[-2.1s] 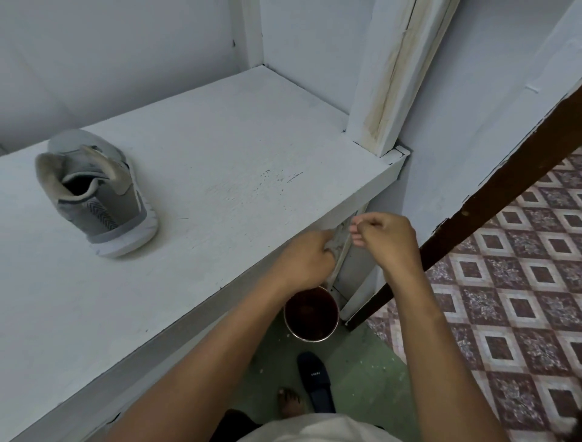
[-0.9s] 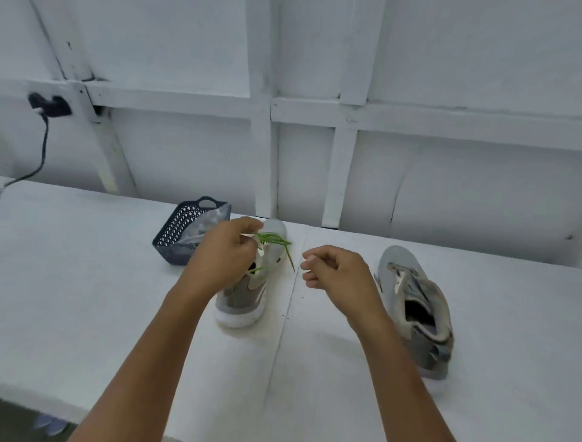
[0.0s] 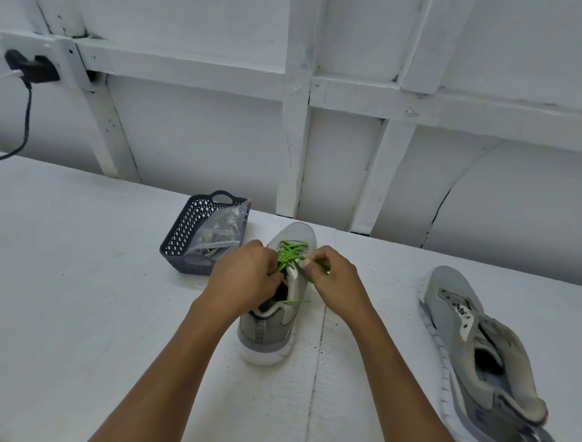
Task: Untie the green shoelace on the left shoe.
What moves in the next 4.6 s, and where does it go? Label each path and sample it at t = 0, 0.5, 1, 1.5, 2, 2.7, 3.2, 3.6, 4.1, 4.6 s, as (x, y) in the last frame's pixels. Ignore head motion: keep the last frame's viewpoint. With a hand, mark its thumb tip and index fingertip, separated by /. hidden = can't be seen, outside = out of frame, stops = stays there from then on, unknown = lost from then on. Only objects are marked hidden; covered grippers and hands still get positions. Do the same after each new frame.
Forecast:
left hand: (282, 267)/(274, 267) (274, 251)/(265, 266) (267, 250)/(261, 267) (235, 223)/(228, 236) (232, 230)/(230, 237) (252, 229)/(248, 239) (261, 251)/(260, 252) (275, 267)/(277, 262) (264, 255)/(269, 233) (247, 210)/(245, 200)
right hand: (304, 258)/(304, 261) (316, 248)/(314, 267) (316, 254)/(318, 267) (341, 234)/(354, 254) (349, 244)/(356, 257) (311, 248)/(309, 254) (299, 270)/(305, 270) (282, 266)/(285, 261) (304, 260)/(305, 248) (362, 231)/(362, 235)

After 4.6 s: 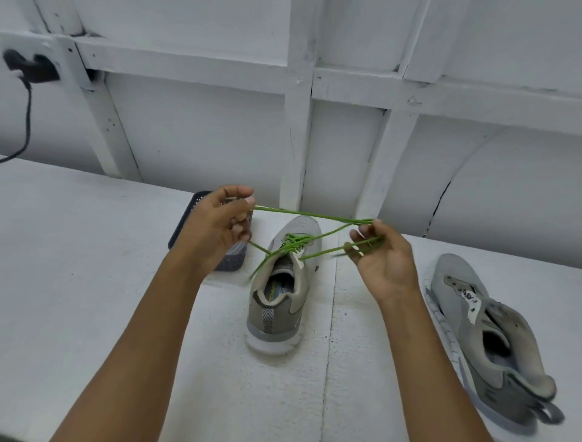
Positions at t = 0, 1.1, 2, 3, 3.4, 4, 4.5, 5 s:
green shoelace: (298, 241) (272, 238) (357, 270) (345, 265) (346, 270) (347, 270) (351, 270) (345, 277)
grey sneaker with green lace: (283, 284) (275, 282) (344, 317) (343, 317) (343, 317) (343, 318) (333, 315) (339, 319)
left hand: (255, 203)/(253, 193) (271, 266)/(259, 253) (349, 292)/(341, 276) (336, 289)/(336, 266) (337, 292)/(337, 264) (343, 284)/(328, 271) (337, 277)/(314, 273) (333, 275)/(320, 297)
right hand: (369, 220)/(370, 224) (284, 260)/(301, 246) (352, 294)/(371, 290) (346, 273)/(354, 276) (365, 267)/(364, 272) (353, 268)/(358, 269) (387, 254)/(394, 243) (335, 289)/(342, 276)

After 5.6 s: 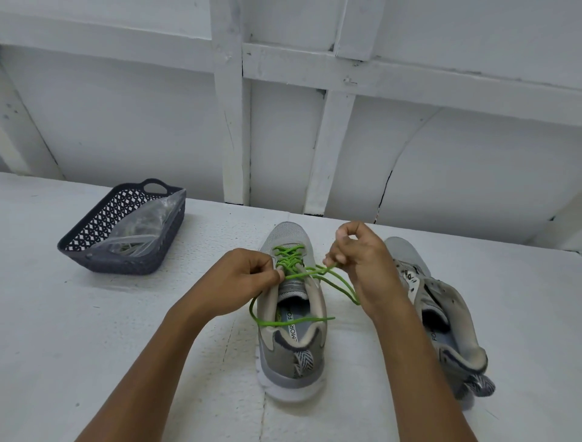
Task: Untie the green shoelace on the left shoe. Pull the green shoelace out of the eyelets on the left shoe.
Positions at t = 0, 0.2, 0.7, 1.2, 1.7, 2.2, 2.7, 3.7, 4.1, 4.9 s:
green shoelace: (296, 269) (289, 257) (296, 259) (291, 260) (293, 263) (350, 328) (296, 258) (298, 264) (288, 257) (288, 258)
left hand: (282, 271)/(259, 289) (280, 273)/(262, 290) (282, 274)/(262, 280) (283, 275)/(275, 268) (285, 272)/(288, 255) (309, 272)/(305, 266) (289, 249)/(293, 241) (314, 271)/(311, 270) (292, 202)/(283, 213) (280, 253)/(275, 233)
right hand: (335, 236)/(338, 241) (287, 275)/(291, 274) (336, 220)/(331, 231) (289, 285)/(290, 280) (310, 258)/(324, 264) (309, 270)/(316, 268) (312, 269)/(315, 271) (319, 269)/(314, 273) (323, 272)/(318, 274) (289, 273)/(307, 276)

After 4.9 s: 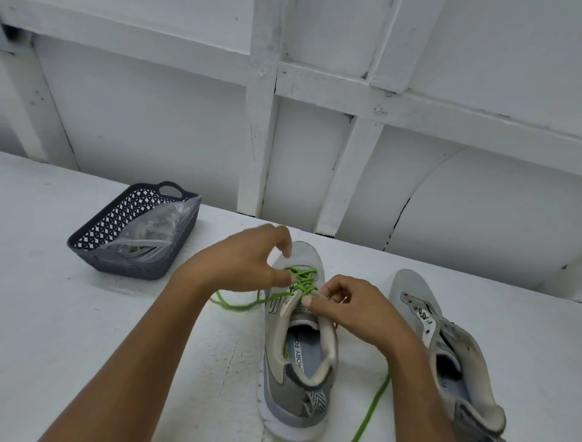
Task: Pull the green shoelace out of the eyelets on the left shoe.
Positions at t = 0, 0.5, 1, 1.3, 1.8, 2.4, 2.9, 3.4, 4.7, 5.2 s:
left hand: (294, 277)/(291, 255) (289, 293)/(286, 278) (294, 294)/(282, 291) (298, 288)/(295, 279) (286, 288)/(296, 274) stops
right hand: (303, 300)/(318, 303) (321, 305)/(320, 293) (296, 296)/(300, 291) (318, 275)/(317, 277) (316, 269)/(321, 274) (323, 261)/(323, 266) (315, 267)/(317, 274) (296, 294)/(298, 291) (307, 293)/(307, 293) (374, 249)/(372, 259)

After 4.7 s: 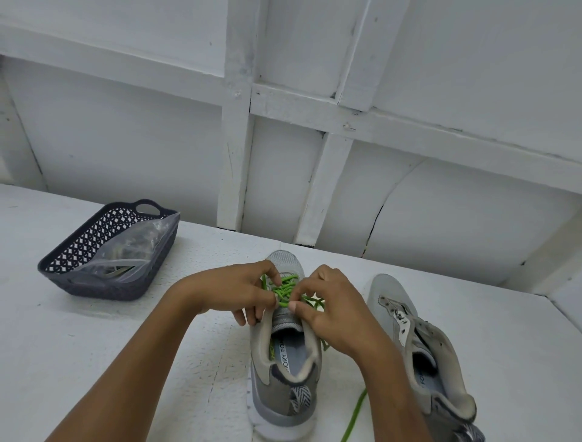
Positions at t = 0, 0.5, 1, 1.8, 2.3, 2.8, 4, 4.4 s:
green shoelace: (287, 291) (292, 296) (287, 295) (299, 280) (290, 293) (286, 290) stops
left hand: (274, 301)/(282, 285) (271, 299)/(281, 286) (299, 305)/(297, 301) (313, 284)/(309, 284) (308, 305)/(306, 299) (290, 245)/(286, 251) (296, 300)/(284, 268) (271, 289)/(251, 304)
right hand: (288, 302)/(288, 302) (350, 256)/(348, 265) (300, 297)/(309, 298) (318, 298)/(314, 293) (318, 300)/(313, 299) (317, 301)/(312, 301) (291, 298)/(303, 293) (307, 303)/(310, 288)

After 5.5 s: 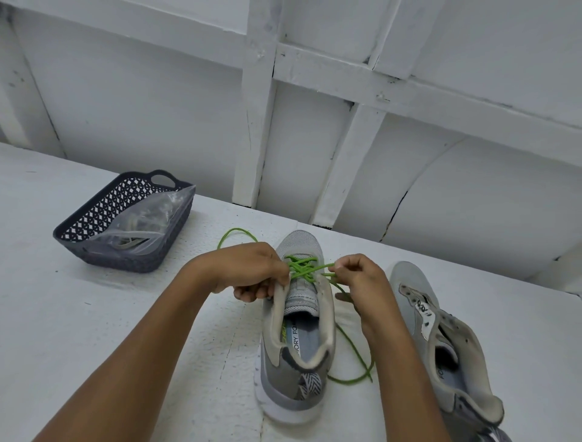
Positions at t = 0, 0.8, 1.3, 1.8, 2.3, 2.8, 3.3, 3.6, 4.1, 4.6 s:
green shoelace: (304, 269) (306, 269) (297, 265) (305, 272) (307, 266) (321, 283) (353, 353) (353, 358) (353, 358) (345, 340)
left hand: (284, 279)/(273, 291) (287, 280)/(274, 291) (288, 279)/(278, 291) (289, 281)/(280, 291) (288, 280)/(276, 290) (289, 281)/(274, 289) (313, 278)/(307, 271) (318, 277)/(321, 264) (319, 277)/(319, 273) (300, 244)/(305, 247)
right hand: (335, 269)/(334, 265) (345, 238)/(348, 245) (302, 270)/(302, 274) (310, 258)/(318, 265) (331, 241)/(324, 250) (329, 255)/(337, 272) (318, 272)/(328, 298) (334, 277)/(333, 301) (333, 280)/(332, 302) (335, 283)/(333, 302)

